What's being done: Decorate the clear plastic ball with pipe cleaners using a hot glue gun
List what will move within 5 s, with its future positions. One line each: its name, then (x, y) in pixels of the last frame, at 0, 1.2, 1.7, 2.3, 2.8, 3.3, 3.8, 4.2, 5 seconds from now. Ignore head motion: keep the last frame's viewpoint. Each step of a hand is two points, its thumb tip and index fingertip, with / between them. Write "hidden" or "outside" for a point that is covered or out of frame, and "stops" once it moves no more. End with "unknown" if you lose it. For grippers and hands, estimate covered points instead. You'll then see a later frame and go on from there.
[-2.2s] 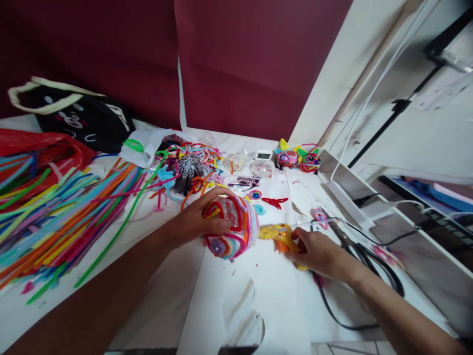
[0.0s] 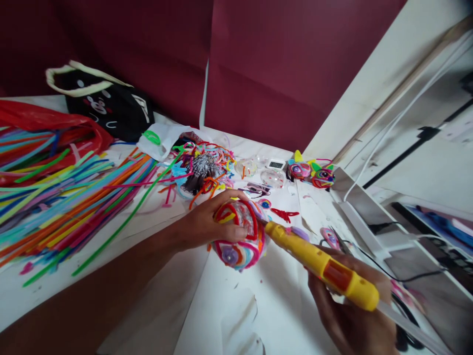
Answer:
yellow hot glue gun: (325, 268) hidden hidden (326, 286) (340, 289) (324, 262) (318, 266) (318, 267) (332, 245)
left hand: (248, 235)/(246, 203) (248, 236)/(247, 204) (248, 238)/(247, 206) (249, 239)/(248, 206) (249, 239)/(248, 207) (253, 252)/(254, 214) (253, 257)/(256, 217) stops

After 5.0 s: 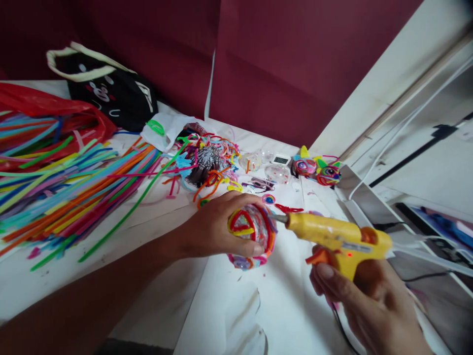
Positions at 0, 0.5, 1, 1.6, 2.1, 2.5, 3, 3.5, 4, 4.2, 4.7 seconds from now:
ball covered in colorful pipe cleaners: (251, 233) (252, 228) (254, 226) (256, 227) (252, 225) (254, 230) (260, 236) stops
yellow hot glue gun: (341, 242) (300, 205) (296, 202) (294, 203) (323, 221) (299, 250) hidden hidden hidden hidden hidden
left hand: (261, 252)/(266, 211) (261, 243)/(264, 206) (255, 240)/(263, 206) (255, 241)/(262, 205) (260, 237)/(260, 201) (261, 238)/(260, 201) (263, 252)/(267, 210) (261, 251)/(267, 211) (262, 251)/(266, 212) (267, 256)/(267, 212) (257, 232)/(273, 213)
right hand: (319, 266)/(322, 255) (266, 235)/(298, 219) (259, 228)/(297, 216) (260, 227)/(292, 217) (314, 232)/(326, 234) (299, 261)/(297, 252) (290, 225)/(276, 217) (279, 229)/(272, 216) (276, 230)/(272, 218) stops

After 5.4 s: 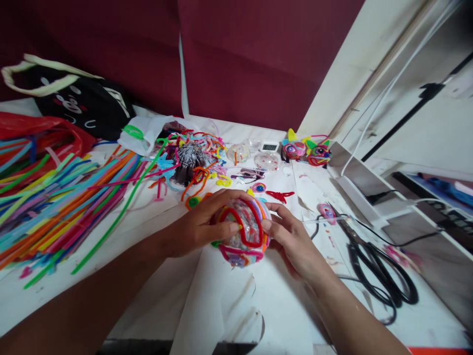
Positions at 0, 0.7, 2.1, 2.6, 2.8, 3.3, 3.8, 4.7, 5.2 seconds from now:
ball covered in colorful pipe cleaners: (243, 231) (276, 194) (275, 176) (271, 179) (269, 178) (267, 178) stops
left hand: (240, 228)/(251, 199) (273, 209)/(290, 130) (265, 185)/(288, 132) (268, 186)/(284, 135) (265, 186)/(286, 134) (263, 183)/(278, 136) (265, 180)/(274, 135) (266, 184)/(276, 135) (267, 191)/(266, 130)
right hand: (259, 220)/(260, 210) (317, 181)/(303, 159) (298, 170)/(298, 146) (297, 170)/(296, 149) (298, 168)/(294, 148) (303, 160)/(289, 149) (303, 160)/(289, 149) (289, 171)/(289, 149) (290, 173)/(297, 144)

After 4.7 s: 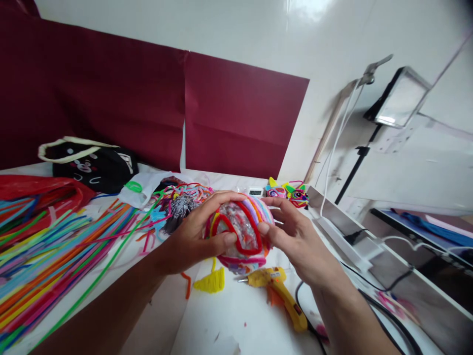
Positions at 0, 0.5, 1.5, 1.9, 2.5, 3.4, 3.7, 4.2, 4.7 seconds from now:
ball covered in colorful pipe cleaners: (239, 233) (240, 231) (239, 232) (239, 237) (245, 240) (242, 230) (238, 221) (234, 218) (229, 217)
yellow hot glue gun: (276, 286) (276, 286) (276, 286) (276, 286) (276, 286) (276, 286) (276, 286) (276, 274) (336, 225)
left hand: (237, 238)/(244, 200) (238, 243)/(239, 195) (246, 271)/(247, 196) (241, 275)/(242, 192) (250, 282)/(260, 218) (244, 264)/(248, 207) (244, 253)/(237, 192) (240, 249)/(234, 192) (233, 246)/(227, 191)
right hand: (256, 226)/(258, 206) (257, 227)/(265, 201) (255, 225)/(261, 203) (256, 223)/(261, 205) (254, 225)/(258, 208) (274, 202)/(266, 203) (284, 260)/(287, 266) (285, 289)/(292, 293) (334, 257)/(329, 243)

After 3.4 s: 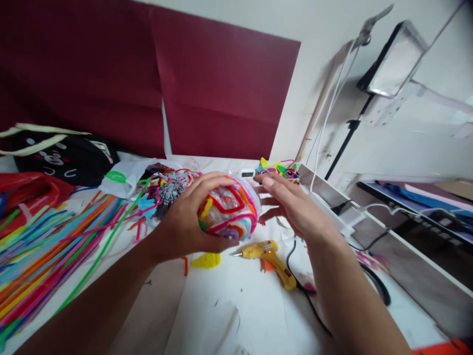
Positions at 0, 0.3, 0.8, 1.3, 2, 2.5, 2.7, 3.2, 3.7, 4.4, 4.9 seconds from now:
ball covered in colorful pipe cleaners: (229, 209) (223, 201) (220, 198) (215, 198) (226, 212) (228, 214) (228, 215) (230, 216) (230, 219) (224, 212) (209, 192)
yellow hot glue gun: (269, 256) (269, 256) (267, 247) (322, 197) (308, 208) (306, 216) (306, 218) (306, 222) (318, 221) (317, 212) (265, 267)
left hand: (233, 241)/(233, 185) (232, 231)/(221, 172) (228, 228)/(218, 172) (221, 226)/(211, 171) (233, 243)/(225, 180) (233, 245)/(231, 184) (232, 247)/(232, 185) (231, 250)/(234, 190) (231, 249)/(232, 190) (230, 237)/(226, 186) (218, 214)/(206, 167)
right hand: (260, 178)/(253, 181) (273, 234)/(276, 239) (275, 259)/(282, 261) (319, 226)/(315, 215) (286, 232)/(289, 222) (287, 237)/(290, 223) (286, 235)/(296, 220) (289, 237)/(301, 217) (295, 239)/(307, 213) (310, 226)/(297, 236) (264, 280)/(266, 271)

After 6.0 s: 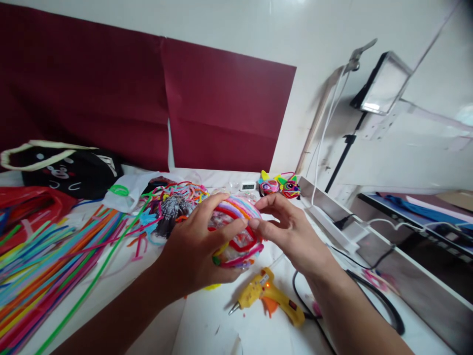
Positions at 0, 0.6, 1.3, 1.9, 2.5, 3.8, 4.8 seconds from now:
ball covered in colorful pipe cleaners: (234, 231) (232, 230) (236, 225) (235, 223) (229, 217) (228, 221) (213, 217)
left hand: (235, 254)/(243, 224) (235, 251)/(237, 214) (238, 248)/(237, 212) (237, 250)/(230, 205) (223, 245)/(211, 199) (214, 220)/(212, 197) (194, 201)/(212, 202)
right hand: (250, 223)/(257, 212) (243, 215)/(246, 204) (246, 207)/(245, 201) (255, 203)/(246, 199) (254, 204)/(246, 200) (245, 208)/(243, 198) (282, 310)/(280, 306)

